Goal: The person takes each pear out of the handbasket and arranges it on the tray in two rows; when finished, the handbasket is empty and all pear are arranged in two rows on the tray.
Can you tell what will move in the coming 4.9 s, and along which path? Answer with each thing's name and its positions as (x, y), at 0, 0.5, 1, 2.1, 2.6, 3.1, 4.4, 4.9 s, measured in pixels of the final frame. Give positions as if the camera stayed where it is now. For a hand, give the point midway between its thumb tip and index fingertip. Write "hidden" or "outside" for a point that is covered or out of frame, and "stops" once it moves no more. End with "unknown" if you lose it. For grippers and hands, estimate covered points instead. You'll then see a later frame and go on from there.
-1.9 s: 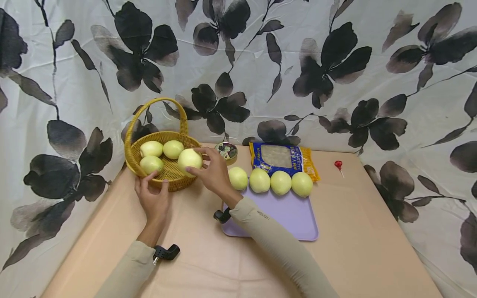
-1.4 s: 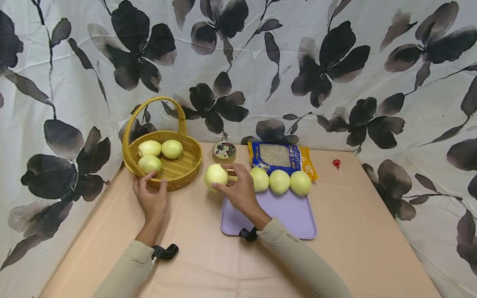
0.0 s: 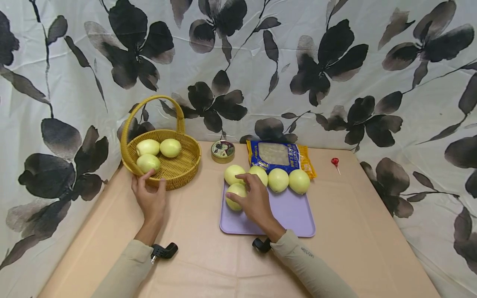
pale yellow pear: (171, 147) (171, 147) (171, 147) (170, 148) (169, 148) (170, 148) (171, 158) (171, 159)
right hand: (229, 187) (209, 171) (181, 156) (166, 145) (166, 149) (166, 148) (164, 156) (165, 157)

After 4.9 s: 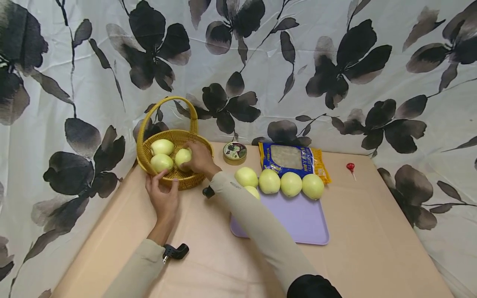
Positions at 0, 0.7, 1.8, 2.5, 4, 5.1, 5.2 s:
pale yellow pear: (184, 159) (187, 151) (239, 155) (273, 191) hidden (271, 199) (271, 199)
right hand: (179, 157) (183, 149) (237, 155) (273, 189) (240, 179) (185, 159) (182, 157)

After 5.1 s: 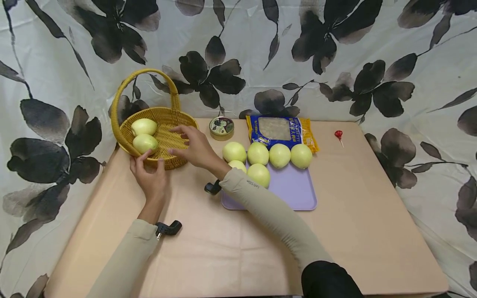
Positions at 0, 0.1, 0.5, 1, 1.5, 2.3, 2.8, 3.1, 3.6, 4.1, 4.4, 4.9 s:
pale yellow pear: (145, 144) (145, 144) (145, 144) (145, 144) (145, 144) (164, 132) (213, 134) (254, 143) (283, 167) (282, 177) stops
right hand: (166, 140) (163, 138) (150, 133) (142, 137) (141, 140) (162, 127) (215, 129) (257, 140) (287, 165) (285, 175) stops

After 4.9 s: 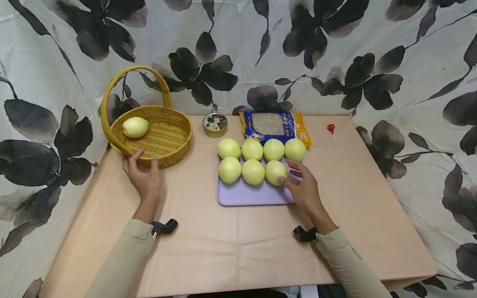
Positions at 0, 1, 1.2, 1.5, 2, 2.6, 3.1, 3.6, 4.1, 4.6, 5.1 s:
right hand: (282, 169) (234, 138) (217, 134) (197, 130) (171, 124) (156, 123) (148, 123) (140, 122) (134, 123) (126, 125) (139, 122)

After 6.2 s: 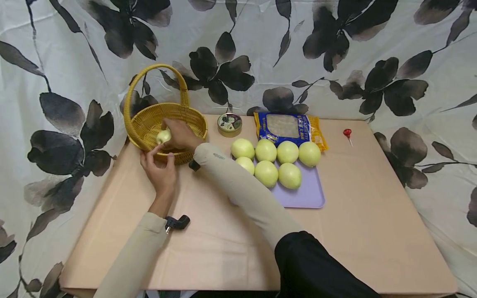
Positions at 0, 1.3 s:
pale yellow pear: (165, 138) (269, 147)
right hand: (159, 137) (268, 145)

